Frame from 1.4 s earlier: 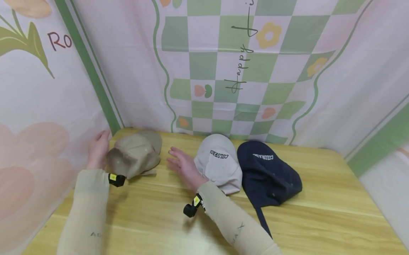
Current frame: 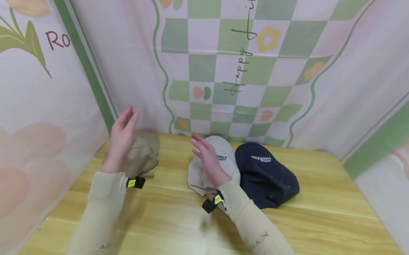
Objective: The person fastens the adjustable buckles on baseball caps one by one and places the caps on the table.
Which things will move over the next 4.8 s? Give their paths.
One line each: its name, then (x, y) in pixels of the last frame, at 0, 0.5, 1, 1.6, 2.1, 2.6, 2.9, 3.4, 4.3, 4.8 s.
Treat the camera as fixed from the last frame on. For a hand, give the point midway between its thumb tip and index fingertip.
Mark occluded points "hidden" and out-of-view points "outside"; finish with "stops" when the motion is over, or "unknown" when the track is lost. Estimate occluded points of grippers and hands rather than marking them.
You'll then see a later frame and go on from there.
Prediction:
left hand: (142, 108) (160, 116) (169, 122) (177, 130) (190, 140) (202, 151) (201, 155) (201, 158) (199, 158) (198, 152)
right hand: (201, 136) (209, 135) (221, 136) (232, 140) (240, 142) (241, 147) (239, 151) (238, 155) stops

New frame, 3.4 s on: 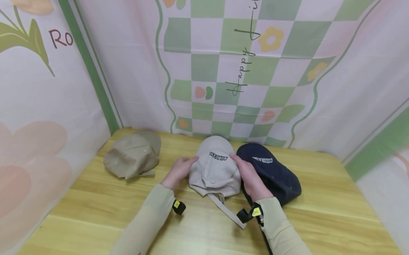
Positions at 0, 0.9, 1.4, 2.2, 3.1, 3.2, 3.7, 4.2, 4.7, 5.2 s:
light gray Colorado baseball cap: (215, 166) (213, 168) (213, 164) (211, 161) (210, 163) (210, 163) (211, 163) (211, 160) (211, 154) (213, 150)
left hand: (202, 158) (200, 158) (199, 152) (199, 147) (202, 148) (202, 148) (202, 152) (196, 153) (195, 144) (197, 151)
right hand: (239, 156) (241, 157) (242, 157) (243, 156) (233, 162) (234, 160) (234, 157) (239, 152) (242, 151) (243, 150)

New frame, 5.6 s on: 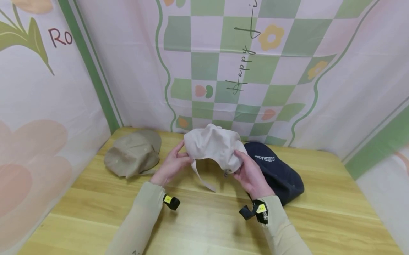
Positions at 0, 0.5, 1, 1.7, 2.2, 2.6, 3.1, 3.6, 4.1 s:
light gray Colorado baseball cap: (215, 146) (214, 142) (215, 138) (217, 137) (216, 136) (215, 135) (216, 136) (218, 135) (223, 136)
left hand: (197, 149) (200, 149) (201, 147) (200, 146) (198, 146) (198, 144) (199, 144) (200, 144) (206, 147)
right hand: (242, 150) (237, 157) (236, 156) (240, 155) (245, 155) (237, 154) stops

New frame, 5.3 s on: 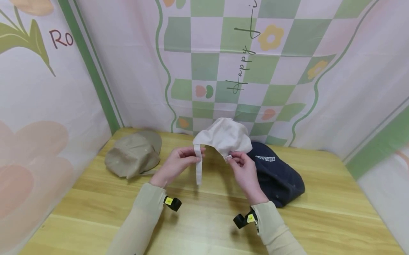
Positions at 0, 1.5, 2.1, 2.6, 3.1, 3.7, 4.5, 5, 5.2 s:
light gray Colorado baseball cap: (224, 136) (213, 140) (212, 138) stops
left hand: (211, 155) (212, 154) (213, 154) (213, 158) (217, 158) (213, 160) (212, 160) (218, 158) (219, 158)
right hand: (237, 156) (231, 158) (232, 156) (229, 157) stops

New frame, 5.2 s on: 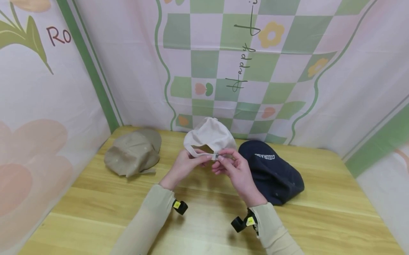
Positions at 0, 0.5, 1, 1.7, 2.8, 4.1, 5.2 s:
left hand: (219, 156) (220, 156) (220, 155) (218, 155) (216, 154) (215, 150) (203, 137)
right hand: (227, 155) (226, 155) (225, 156) (224, 156) (225, 154) (225, 157) (236, 154)

